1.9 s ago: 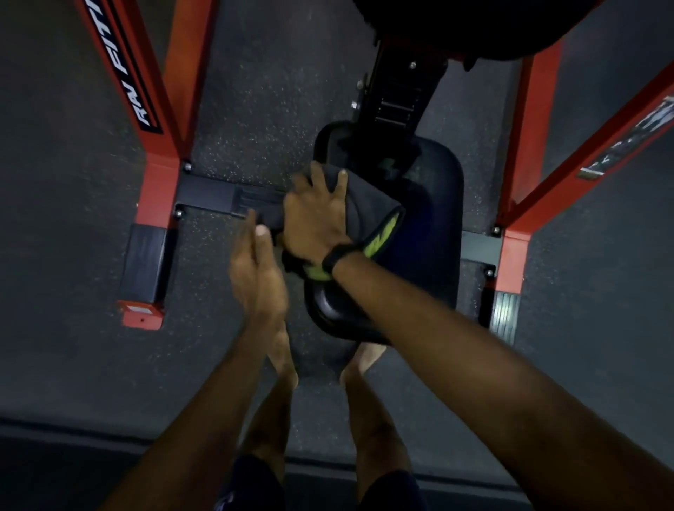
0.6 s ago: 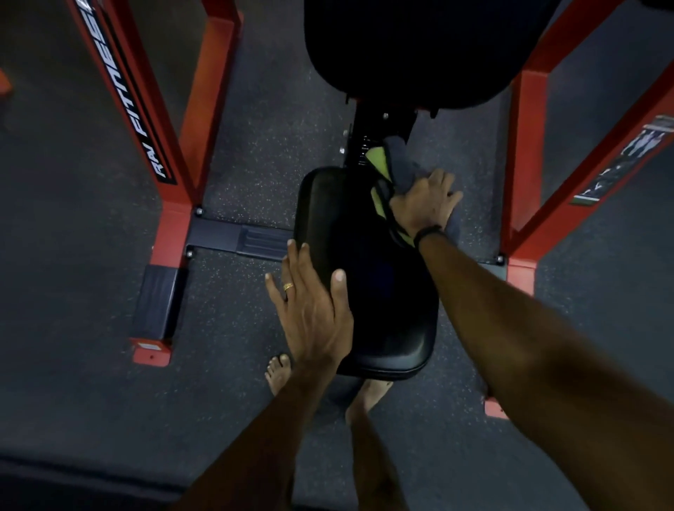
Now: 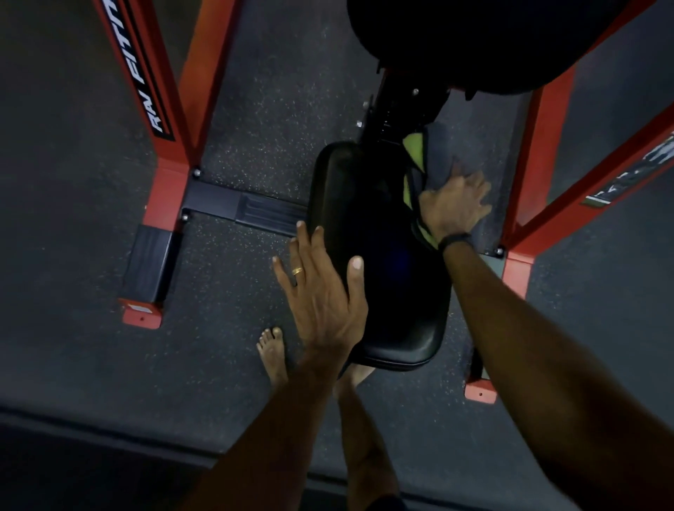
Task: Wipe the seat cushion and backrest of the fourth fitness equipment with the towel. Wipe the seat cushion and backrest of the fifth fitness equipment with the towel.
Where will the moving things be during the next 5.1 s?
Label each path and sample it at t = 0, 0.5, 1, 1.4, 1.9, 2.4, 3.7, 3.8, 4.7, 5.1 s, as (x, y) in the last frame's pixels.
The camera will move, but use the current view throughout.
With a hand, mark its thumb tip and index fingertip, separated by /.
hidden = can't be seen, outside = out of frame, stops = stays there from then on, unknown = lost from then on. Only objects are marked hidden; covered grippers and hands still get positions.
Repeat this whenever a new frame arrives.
grey and lime-green towel: (440, 188) (367, 180) (338, 239) (475, 399) outside hidden hidden hidden hidden hidden
left hand: (353, 252)/(316, 229) (344, 255)/(298, 236) (322, 258)/(282, 243) (355, 306)/(326, 274) outside unknown
right hand: (425, 184)/(455, 169) (330, 170)/(352, 153) (313, 245)/(313, 215) (445, 401)/(450, 349) outside unknown

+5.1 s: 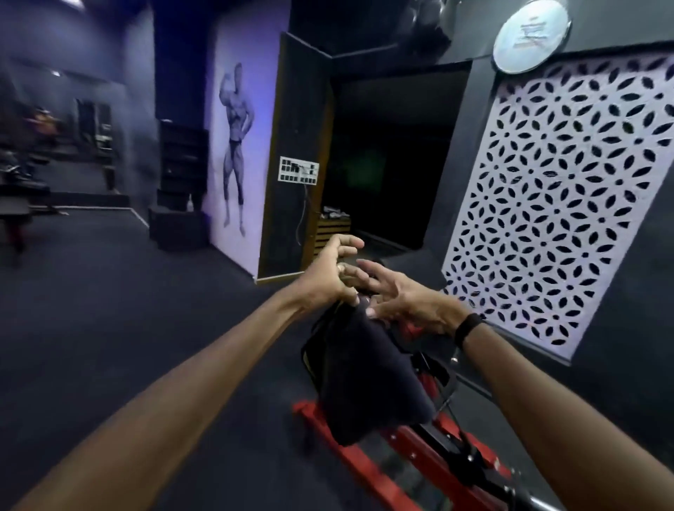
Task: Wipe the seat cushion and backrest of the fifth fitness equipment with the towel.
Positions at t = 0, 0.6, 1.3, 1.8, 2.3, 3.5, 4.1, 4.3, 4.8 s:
grey and lime-green towel: (363, 371) (265, 317) (291, 240) (256, 227) (243, 208) (249, 217) stops
left hand: (361, 308)/(364, 251) (273, 267)/(276, 251) (259, 231)/(246, 238) (244, 192)/(242, 186) (244, 171)/(246, 167) (224, 191)/(224, 189) (220, 197)/(223, 194) (222, 197)/(223, 194) (243, 199)/(239, 194)
right hand: (365, 321)/(353, 268) (269, 276)/(282, 274) (301, 210)/(305, 209) (284, 219)/(287, 208) (272, 220)/(270, 212) (282, 220)/(283, 222) (283, 203)/(286, 204) (284, 204)/(283, 203) (267, 198)/(266, 199)

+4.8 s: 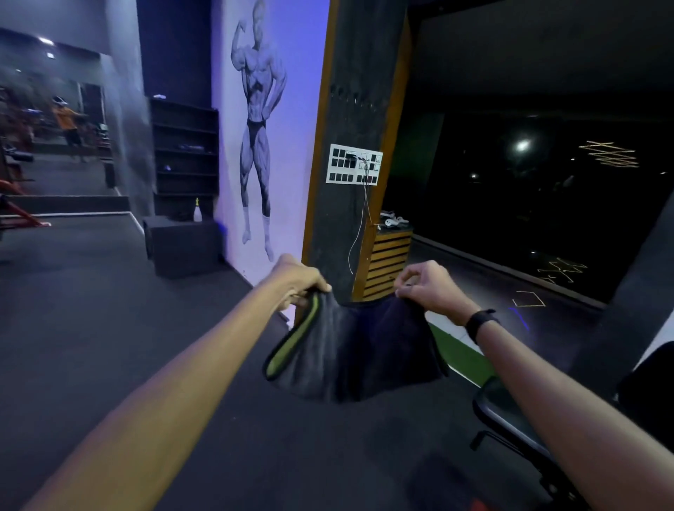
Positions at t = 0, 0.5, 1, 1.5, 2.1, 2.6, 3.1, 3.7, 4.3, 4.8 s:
grey and lime-green towel: (356, 348) (395, 358) (450, 357) (527, 373) outside outside outside outside outside outside
left hand: (324, 296)/(312, 284) (398, 298)/(401, 294) (430, 328)/(429, 306) (481, 347)/(482, 325) (660, 376)/(670, 363) outside outside/(667, 374) outside/(672, 365) outside outside
right hand: (398, 289)/(398, 293) (396, 298)/(403, 310) (460, 303)/(449, 303) (567, 332)/(562, 335) outside outside (659, 416)/outside (667, 389)/outside outside (672, 352)/outside

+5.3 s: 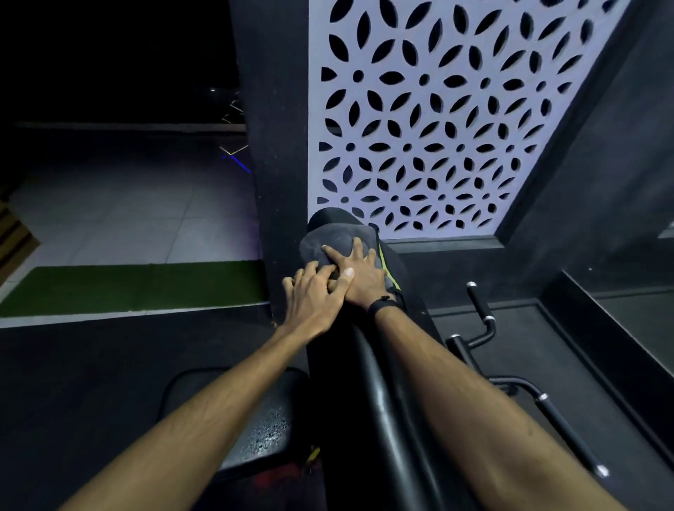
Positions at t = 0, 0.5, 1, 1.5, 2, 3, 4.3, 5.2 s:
grey and lime-green towel: (348, 256) (366, 357) (421, 465) (444, 446) (472, 487) (484, 433) (499, 478) (490, 452)
left hand: (350, 269)/(334, 267) (361, 410)/(356, 387) (357, 424)/(364, 400) (425, 368)/(424, 341) (455, 380)/(449, 341) (455, 378)/(449, 344) (463, 387)/(452, 349) (426, 333)/(420, 307)
right hand: (324, 278)/(325, 244) (341, 398)/(348, 348) (358, 438)/(424, 394) (426, 411)/(434, 388) (441, 445)/(435, 396) (473, 390)/(478, 392) (487, 433)/(493, 426) (475, 420)/(491, 414)

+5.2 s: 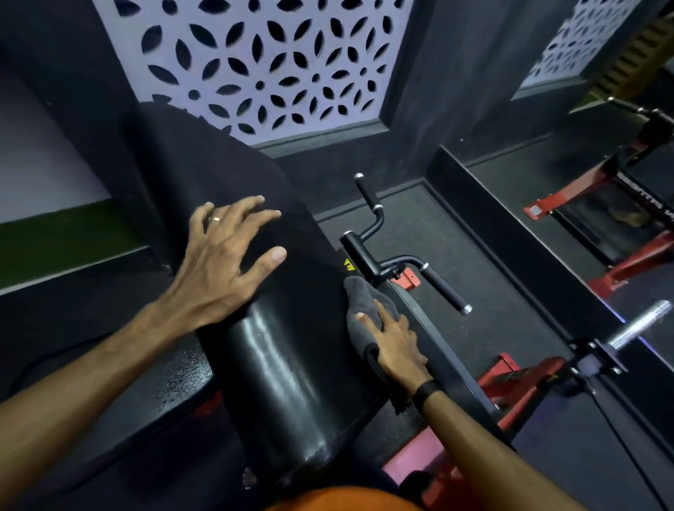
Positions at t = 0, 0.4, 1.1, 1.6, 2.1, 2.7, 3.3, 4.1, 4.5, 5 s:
grey and lime-green towel: (377, 332) (376, 323) (297, 200) (280, 178) (307, 228) (291, 210) (288, 214) (327, 237) (277, 240) (240, 198)
left hand: (283, 247)/(278, 216) (283, 234)/(276, 205) (246, 187)/(218, 147) (238, 150)/(197, 114) (229, 145)/(195, 113) (223, 143)/(192, 113) (210, 138)/(181, 111) (207, 138)/(173, 106) (172, 133)/(138, 105) (113, 171)/(82, 148)
right hand: (360, 310)/(377, 298) (361, 287)/(373, 289) (288, 185)/(300, 185) (273, 153)/(282, 156) (303, 226)/(297, 215) (278, 207)/(275, 195) (275, 210)/(273, 201) (311, 219)/(318, 216) (252, 238)/(250, 221) (204, 181)/(213, 168)

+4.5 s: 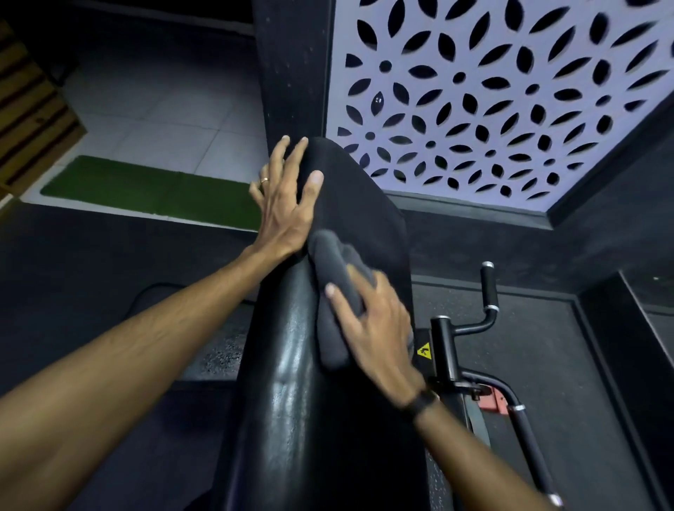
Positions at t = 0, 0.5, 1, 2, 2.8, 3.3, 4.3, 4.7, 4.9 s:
grey and lime-green towel: (353, 300) (346, 244) (291, 365) (346, 185) (400, 234) (381, 235) (405, 230) (406, 243) (371, 185)
left hand: (316, 172)/(306, 141) (257, 186)/(252, 160) (218, 211)/(233, 181) (274, 217)/(270, 205) (343, 197)/(326, 173) (343, 192)/(327, 175) (333, 186)/(330, 177) (329, 183)/(330, 176) (327, 180)/(326, 156)
right hand: (331, 289)/(340, 270) (323, 218)/(338, 208) (250, 359)/(266, 331) (331, 167)/(339, 170) (388, 218)/(396, 216) (372, 211)/(383, 193) (404, 213)/(415, 215) (401, 225)/(413, 224) (366, 163)/(376, 162)

